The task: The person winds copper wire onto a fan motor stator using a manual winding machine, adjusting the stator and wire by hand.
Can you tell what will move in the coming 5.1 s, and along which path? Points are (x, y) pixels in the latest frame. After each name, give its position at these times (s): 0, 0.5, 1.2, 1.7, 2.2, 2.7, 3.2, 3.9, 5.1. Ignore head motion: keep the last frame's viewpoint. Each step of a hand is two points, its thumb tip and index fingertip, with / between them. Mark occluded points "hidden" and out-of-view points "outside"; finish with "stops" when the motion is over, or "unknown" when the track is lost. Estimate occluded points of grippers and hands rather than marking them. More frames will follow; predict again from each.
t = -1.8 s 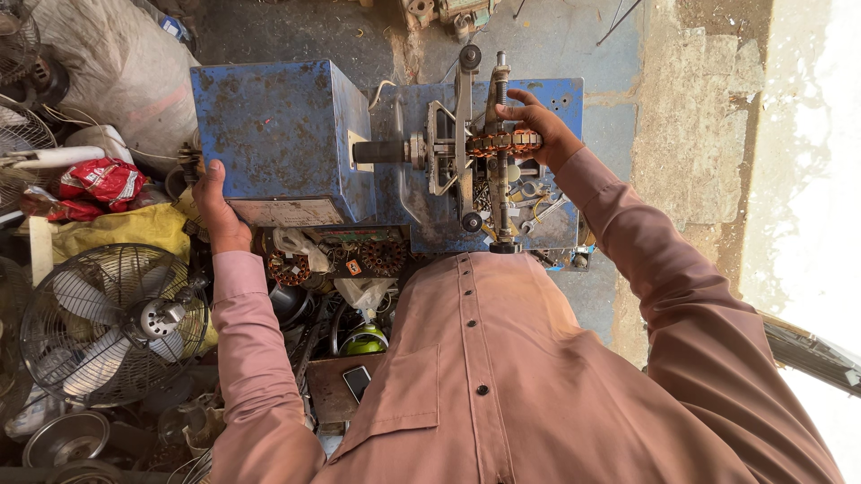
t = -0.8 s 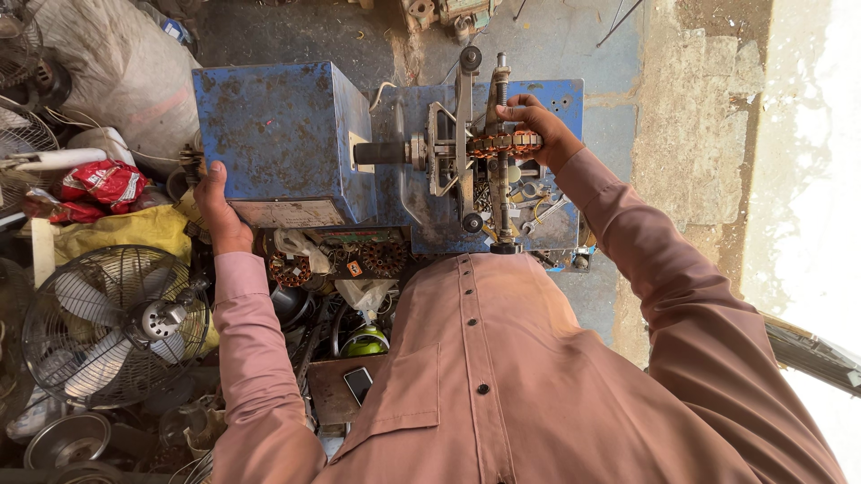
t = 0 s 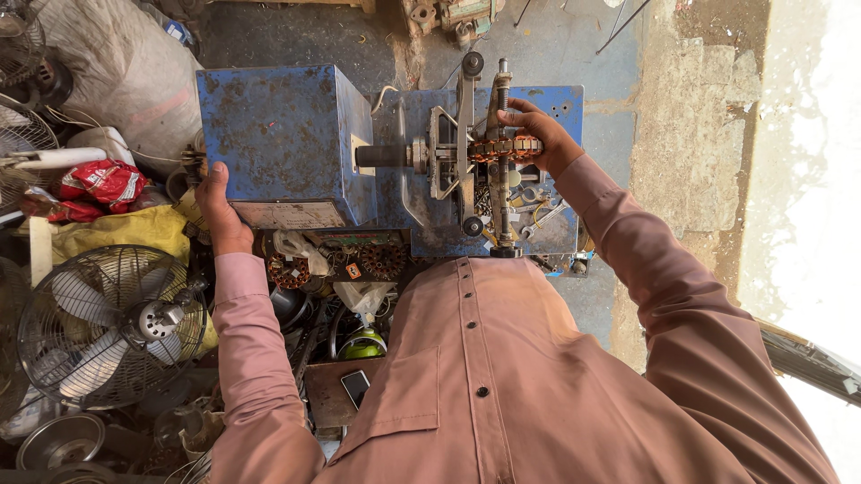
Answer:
copper-wound fan motor stator: (506, 148) (506, 148) (505, 148) (504, 147) (503, 148) (504, 148) (505, 147) (505, 146) (534, 148)
left hand: (218, 166)/(227, 160) (218, 168)/(228, 158) (217, 167)/(228, 158) (215, 167)/(229, 162) (216, 167)/(227, 157) (215, 168)/(225, 157) (215, 166)/(228, 164) (215, 165)/(227, 161) (266, 200)/(246, 194)
right hand: (501, 112)/(502, 101) (500, 112)/(500, 102) (501, 113)/(500, 102) (500, 113)/(502, 101) (500, 112)/(499, 101) (500, 114)/(500, 101) (500, 112)/(500, 100) (500, 111)/(500, 100) (509, 169)/(547, 128)

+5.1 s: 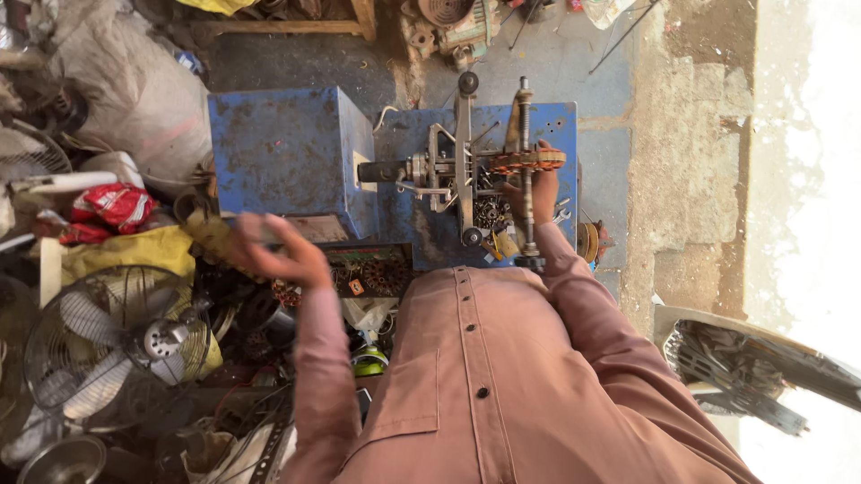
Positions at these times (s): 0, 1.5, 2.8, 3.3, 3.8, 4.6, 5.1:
copper-wound fan motor stator: (527, 161) (524, 160) (522, 159) (517, 160) (501, 166) (492, 164) (503, 167)
left hand: (269, 216)/(249, 211) (492, 156)/(492, 153) (500, 89)/(509, 87) (495, 82)/(500, 76) (494, 88)/(499, 77) (428, 113)/(422, 90) (192, 205)/(212, 183)
right hand: (504, 182)/(540, 142) (505, 199)/(513, 171) (563, 147)/(543, 151) (519, 173)/(530, 158) (508, 167)/(500, 153) (516, 116)/(499, 125) (509, 130)/(503, 129)

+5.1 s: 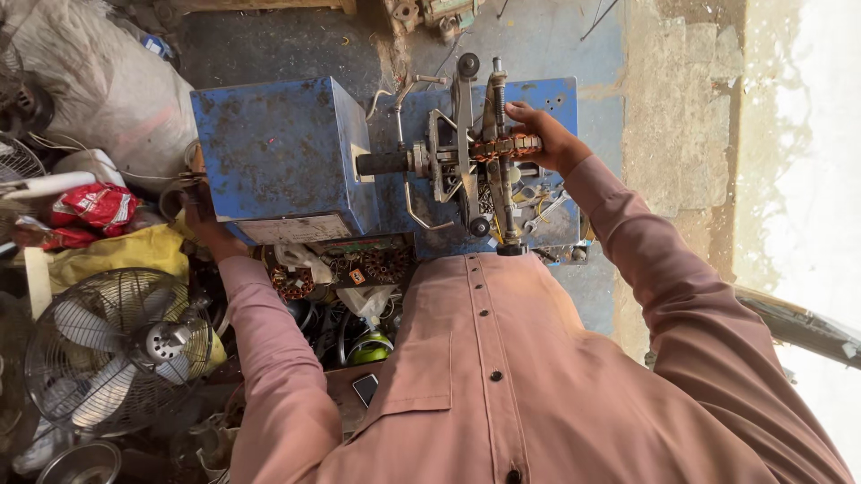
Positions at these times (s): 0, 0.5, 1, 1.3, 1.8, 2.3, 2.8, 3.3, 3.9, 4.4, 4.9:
left hand: (187, 198)/(206, 175) (266, 244)/(223, 252) (378, 243)/(386, 239) (372, 247)/(380, 239) (196, 210)/(202, 198) (215, 190)/(221, 175) stops

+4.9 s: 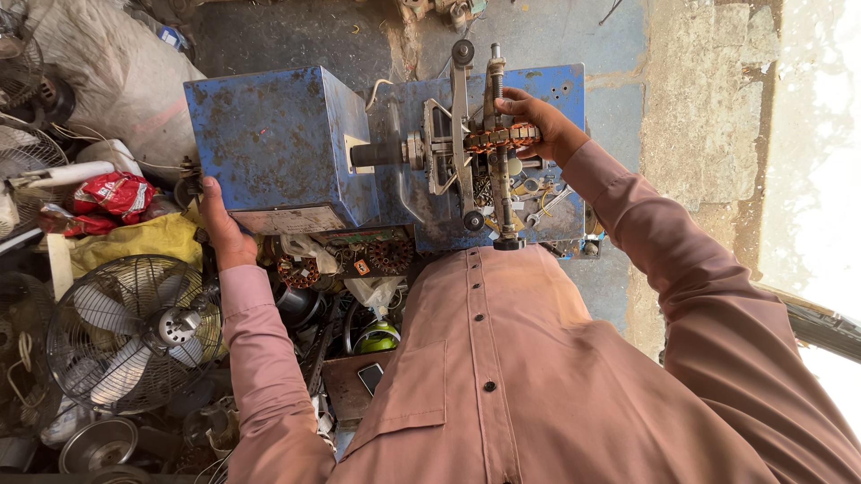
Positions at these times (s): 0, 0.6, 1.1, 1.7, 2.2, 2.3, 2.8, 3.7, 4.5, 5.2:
copper-wound fan motor stator: (503, 138) (531, 170) (546, 197) (505, 171) (508, 145) (507, 143) stops
left hand: (208, 185)/(218, 167) (158, 230)/(161, 186) (104, 268)/(113, 198) (191, 220)/(198, 193) (208, 196)/(222, 179) (208, 194)/(222, 177) (210, 187)/(220, 169) (210, 182)/(222, 164) (274, 151)/(260, 143) (239, 171)/(225, 166)
right hand: (499, 101)/(501, 92) (531, 125)/(526, 90) (553, 149)/(552, 91) (505, 127)/(501, 106) (502, 109)/(500, 98) (501, 106)/(500, 95) (501, 101)/(500, 93) (500, 99)/(498, 92) (506, 101)/(506, 93) (509, 99)/(510, 92)

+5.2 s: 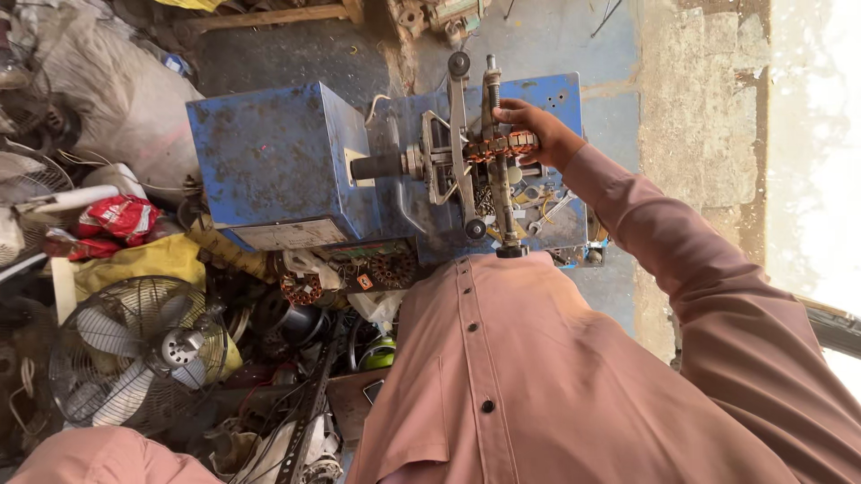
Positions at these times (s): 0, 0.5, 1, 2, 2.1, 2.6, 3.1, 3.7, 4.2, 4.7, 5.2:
left hand: (238, 188)/(224, 184) (176, 208)/(163, 211) (184, 228)/(169, 231) (209, 191)/(223, 182) stops

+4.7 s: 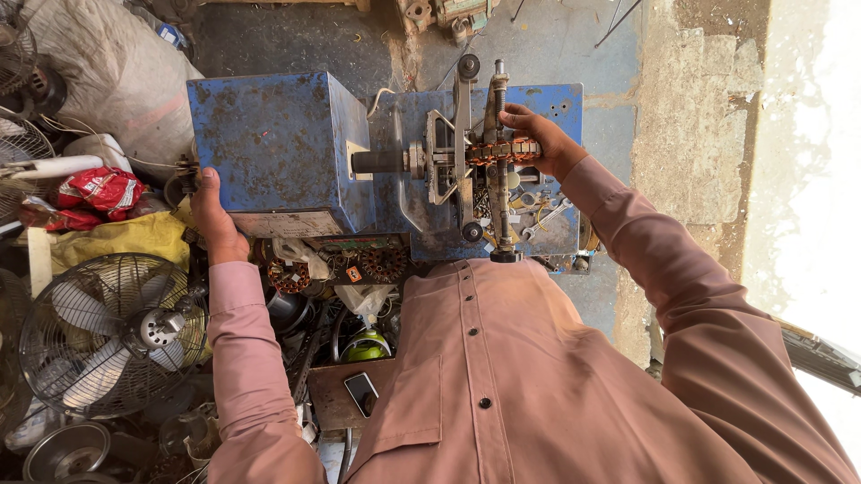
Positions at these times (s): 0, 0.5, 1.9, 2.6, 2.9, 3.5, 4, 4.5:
copper-wound fan motor stator: (503, 152) (502, 152) (501, 150) (500, 149) (502, 147) (526, 153) stops
left hand: (207, 171)/(220, 165) (205, 171)/(220, 164) (204, 169)/(216, 165) (207, 169)/(221, 168) (207, 172)/(216, 165) (460, 191)/(464, 180) (485, 151)/(516, 123) (526, 112)/(509, 111)
right hand: (503, 113)/(499, 108) (503, 112)/(498, 108) (501, 110)/(499, 105) (511, 108)/(509, 105) (497, 165)/(530, 131) (508, 171)/(535, 141) (548, 155)/(551, 132) (530, 157)/(558, 122)

